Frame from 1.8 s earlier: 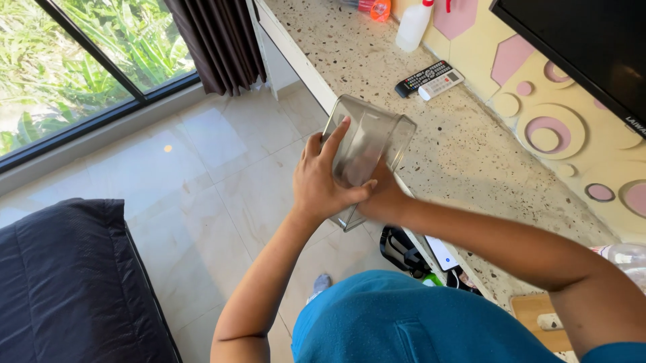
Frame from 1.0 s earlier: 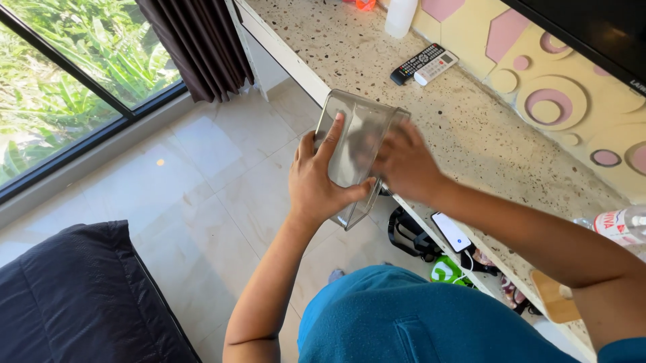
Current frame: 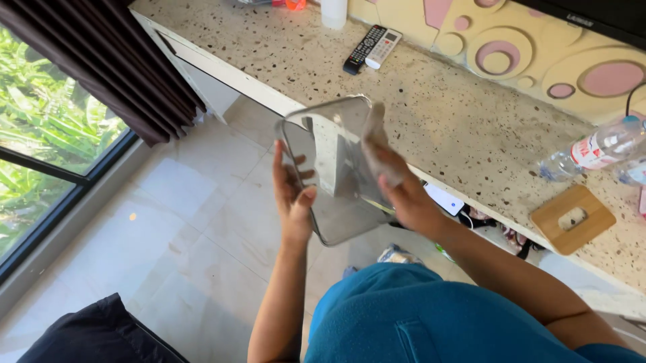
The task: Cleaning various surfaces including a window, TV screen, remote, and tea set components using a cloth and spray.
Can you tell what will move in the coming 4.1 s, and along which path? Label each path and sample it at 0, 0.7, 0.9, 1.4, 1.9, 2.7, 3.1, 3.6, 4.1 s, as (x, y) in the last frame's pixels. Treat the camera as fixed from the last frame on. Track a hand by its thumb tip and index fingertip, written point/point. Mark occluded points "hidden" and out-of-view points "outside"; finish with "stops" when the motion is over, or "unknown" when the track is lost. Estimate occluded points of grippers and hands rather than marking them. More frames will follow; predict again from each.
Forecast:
clear plastic tissue box: (338, 169) (449, 135) (492, 141) (521, 83) (517, 91) (440, 100) (442, 103) (425, 82) (445, 125)
grey cleaning cloth: (378, 146) (568, 101) (626, 55) (568, 70) (561, 41) (523, 154) (509, 91) (521, 92) (487, 60)
left hand: (319, 187)/(281, 142) (450, 172)/(422, 104) (474, 168)/(469, 93) (488, 127)/(521, 38) (465, 130)/(512, 57) (412, 85)/(442, 62) (413, 74)/(446, 61) (412, 75)/(415, 45) (437, 113)/(467, 62)
right hand: (387, 165)/(377, 138) (562, 114)/(554, 87) (607, 91)/(625, 45) (583, 59)/(563, 63) (571, 35)/(552, 33) (559, 138)/(540, 139) (533, 114)/(508, 101) (540, 108)/(521, 99) (494, 78)/(521, 37)

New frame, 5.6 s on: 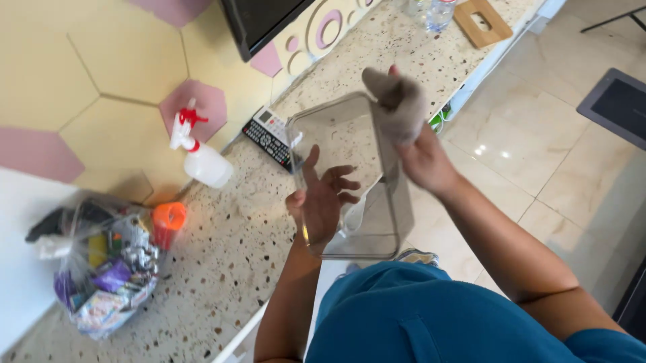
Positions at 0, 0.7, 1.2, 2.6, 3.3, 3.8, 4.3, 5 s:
clear plastic tissue box: (348, 176) (301, 140) (359, 105) outside outside outside (389, 11) (391, 6)
grey cleaning cloth: (396, 105) (357, 152) (429, 89) (465, 25) (457, 21) (439, 55) (485, 3) (472, 3)
left hand: (300, 190)/(316, 144) (250, 154)/(282, 121) (304, 108)/(345, 88) (501, 35)/outside (485, 31)/outside outside (378, 19)/(352, 20) (366, 42)/(348, 47)
right hand: (391, 134)/(395, 85) (358, 154)/(353, 134) (416, 101)/(392, 103) (480, 8)/(469, 2) outside (447, 35)/(436, 31) outside outside

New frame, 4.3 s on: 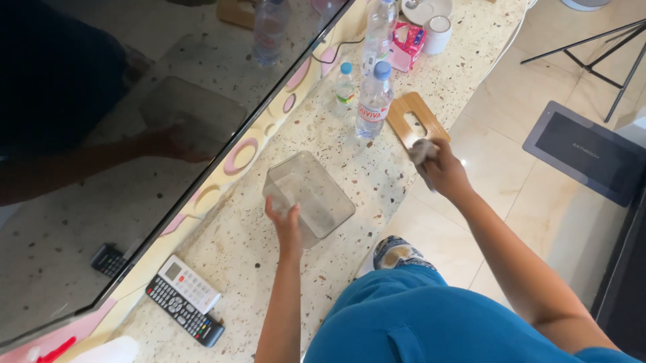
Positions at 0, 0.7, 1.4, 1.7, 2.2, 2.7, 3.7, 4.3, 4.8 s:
clear plastic tissue box: (308, 198) (301, 225) stops
grey cleaning cloth: (424, 158) (412, 139) (412, 139) (412, 139) (382, 153) (377, 165) (421, 153) (461, 60) (460, 62)
wooden slotted lid: (416, 123) (416, 123) (416, 123) (416, 123) (416, 123) (416, 123) (434, 128) (432, 140) (424, 134)
pink tissue pack: (406, 45) (402, 50) (381, 167) (306, 192) (305, 225) stops
left hand: (296, 205)/(268, 196) (291, 212)/(274, 206) (298, 201)/(280, 198) (275, 230)/(263, 222) (306, 218)/(290, 207) (368, 194)/(359, 180) (434, 152)/(447, 154) (462, 155)/(459, 153) (478, 172)/(454, 161)
right hand: (425, 159)/(429, 142) (408, 59)/(410, 44) (414, 155)/(408, 148) (326, 190)/(321, 184) (370, 164)/(371, 147) (388, 172)/(381, 147) (441, 164)/(443, 120) (475, 91)/(488, 44) (484, 92)/(502, 43)

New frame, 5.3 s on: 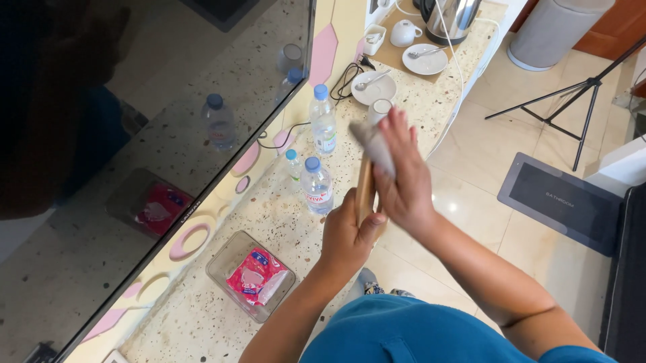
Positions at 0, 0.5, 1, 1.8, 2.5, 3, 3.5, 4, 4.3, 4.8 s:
grey cleaning cloth: (372, 144) (404, 143) (398, 122) (374, 168) (332, 181) (343, 210) (395, 150) (402, 155) (367, 190) (398, 143)
wooden slotted lid: (368, 187) (380, 197) (371, 185) (352, 183) (337, 144) (311, 154) (319, 173) (362, 167) (328, 159) (351, 179)
left hand: (384, 215)/(374, 202) (378, 214)/(372, 202) (362, 214)/(358, 213) (337, 202)/(353, 197) (324, 184)/(338, 161) (282, 195)/(316, 171) (275, 195)/(315, 182) (333, 184)/(312, 162) (345, 182)/(338, 156) (314, 193)/(328, 190)
right hand: (383, 158)/(387, 117) (413, 153)/(406, 113) (412, 137)/(413, 96) (395, 177)/(392, 137) (349, 197)/(338, 164) (364, 216)/(349, 182) (411, 141)/(392, 136) (392, 159)/(389, 162) (376, 194)/(368, 170) (388, 159)/(387, 138)

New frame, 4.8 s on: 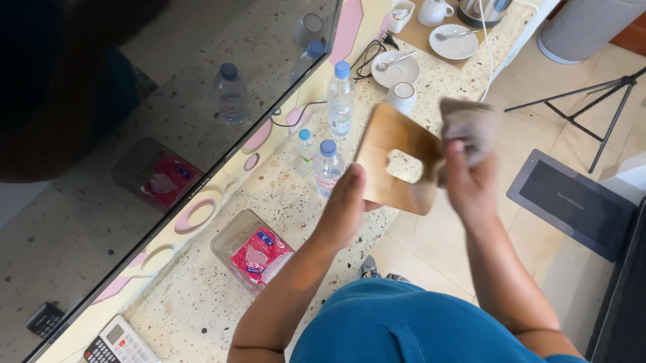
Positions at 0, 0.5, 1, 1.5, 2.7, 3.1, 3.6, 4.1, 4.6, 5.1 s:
grey cleaning cloth: (467, 129) (390, 130) (413, 132) (416, 153) (326, 257) (329, 247) stops
wooden slotted lid: (401, 161) (389, 182) (402, 171) (379, 169) (296, 222) (296, 218) stops
left hand: (358, 171)/(370, 170) (368, 182)/(391, 174) (396, 183)/(402, 166) (350, 195)/(366, 183) (255, 193)/(270, 201) (256, 220)/(245, 219) (274, 228)/(261, 224) (274, 228)/(259, 224) (276, 227)/(263, 224) (273, 207)/(245, 201)
right hand: (450, 145)/(451, 121) (394, 144)/(397, 114) (408, 146)/(419, 125) (414, 163)/(422, 149) (310, 256)/(310, 243) (312, 243)/(322, 233) stops

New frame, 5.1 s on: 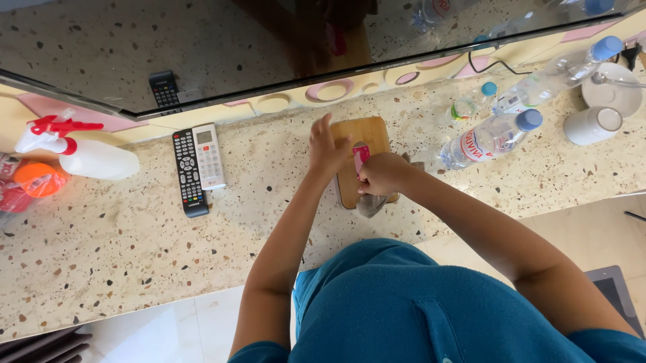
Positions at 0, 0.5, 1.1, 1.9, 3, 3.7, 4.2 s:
clear plastic tissue box: (361, 164) (361, 164) (348, 169) (264, 155) (252, 158) stops
grey cleaning cloth: (372, 203) (372, 205) (387, 187) (310, 180) (526, 150) (463, 169) (454, 172)
wooden slotted lid: (362, 159) (360, 164) (352, 161) (262, 147) (250, 150) stops
pink tissue pack: (361, 157) (361, 157) (345, 167) (260, 152) (250, 152) stops
water bottle with red and white label: (487, 141) (487, 141) (487, 141) (487, 141) (539, 139) (489, 201) (324, 145)
left hand: (350, 136)/(330, 114) (379, 122)/(380, 129) (332, 193)/(317, 174) (246, 194)/(238, 185) (524, 142)/(513, 117) (453, 173)/(439, 159) (326, 122)/(313, 114)
right hand: (361, 193)/(369, 187) (361, 195)/(371, 189) (379, 164)/(375, 148) (310, 158)/(306, 144) (534, 152)/(526, 132) (476, 170)/(451, 157) (468, 153)/(450, 148)

